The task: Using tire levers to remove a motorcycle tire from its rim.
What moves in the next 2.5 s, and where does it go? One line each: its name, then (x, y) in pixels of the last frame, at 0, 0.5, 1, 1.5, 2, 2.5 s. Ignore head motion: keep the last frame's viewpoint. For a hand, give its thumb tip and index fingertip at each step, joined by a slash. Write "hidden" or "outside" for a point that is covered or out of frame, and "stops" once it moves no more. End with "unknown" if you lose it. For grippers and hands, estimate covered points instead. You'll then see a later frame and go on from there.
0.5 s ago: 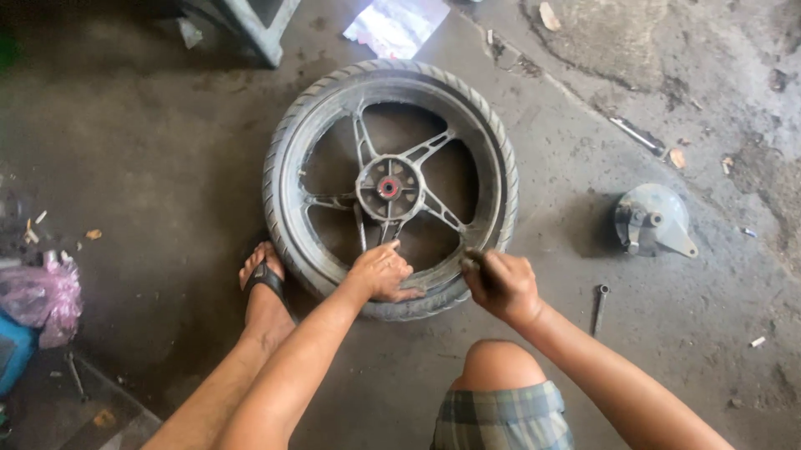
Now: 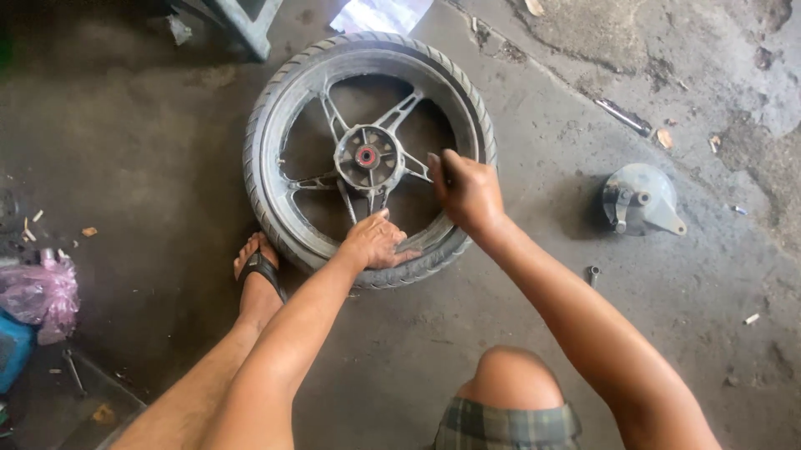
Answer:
motorcycle wheel with tire: (369, 159) (369, 159) (369, 159) (376, 171) (401, 202) (394, 217)
tire lever with dark handle: (448, 175) (423, 117) (528, 216) (535, 292) (515, 293) (503, 307)
ribbed steel tire lever: (349, 207) (356, 211) (321, 230) (353, 276) stops
left hand: (416, 256)/(390, 246) (424, 254)/(396, 243) (431, 254)/(418, 229) (494, 237)/(447, 200) (474, 271)/(441, 245) (471, 287)/(445, 273)
right hand: (432, 160)/(449, 174) (412, 101)/(418, 107) (543, 201)/(548, 207) (536, 308)/(541, 298) (521, 312)/(522, 299) (509, 324)/(508, 311)

